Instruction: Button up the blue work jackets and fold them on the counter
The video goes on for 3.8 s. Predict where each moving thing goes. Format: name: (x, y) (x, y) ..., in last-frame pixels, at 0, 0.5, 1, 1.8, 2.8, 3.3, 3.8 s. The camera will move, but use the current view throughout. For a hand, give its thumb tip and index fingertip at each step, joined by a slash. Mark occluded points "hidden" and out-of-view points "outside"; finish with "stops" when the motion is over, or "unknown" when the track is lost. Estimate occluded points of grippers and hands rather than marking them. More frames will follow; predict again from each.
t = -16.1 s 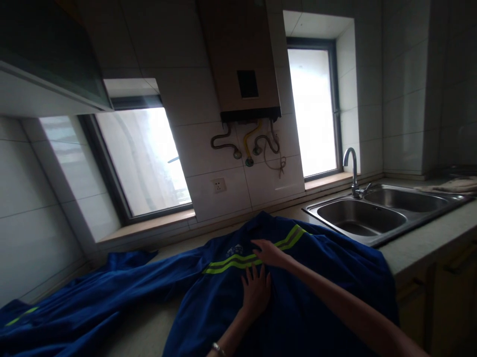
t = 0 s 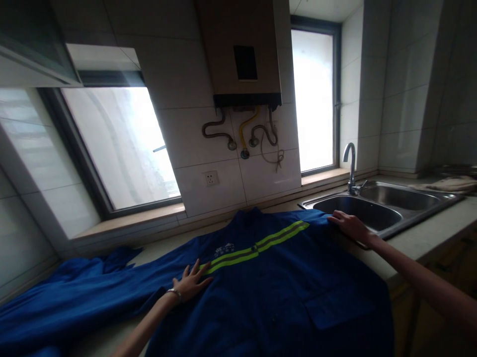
blue work jacket with yellow-green stripes: (262, 283) (262, 285) (262, 281) (262, 281) hidden hidden (270, 300)
left hand: (211, 277)/(210, 262) (211, 278)/(209, 263) (235, 258)/(228, 246) (231, 251)/(228, 241) unknown
right hand: (339, 225)/(329, 223) (350, 240)/(337, 237) (263, 250)/(263, 238) (262, 240)/(260, 235) unknown

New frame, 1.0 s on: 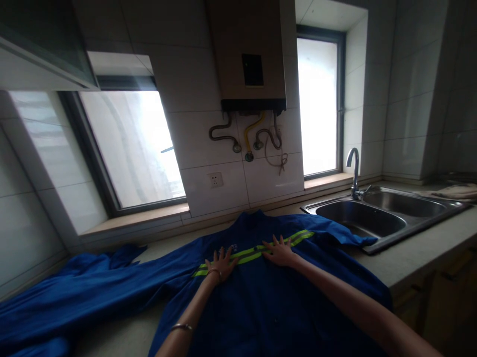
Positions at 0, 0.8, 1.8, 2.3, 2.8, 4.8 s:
blue work jacket with yellow-green stripes: (265, 283) (265, 283) hidden hidden (272, 299) (272, 299)
right hand: (266, 251)/(266, 238) (265, 241)/(263, 236) unknown

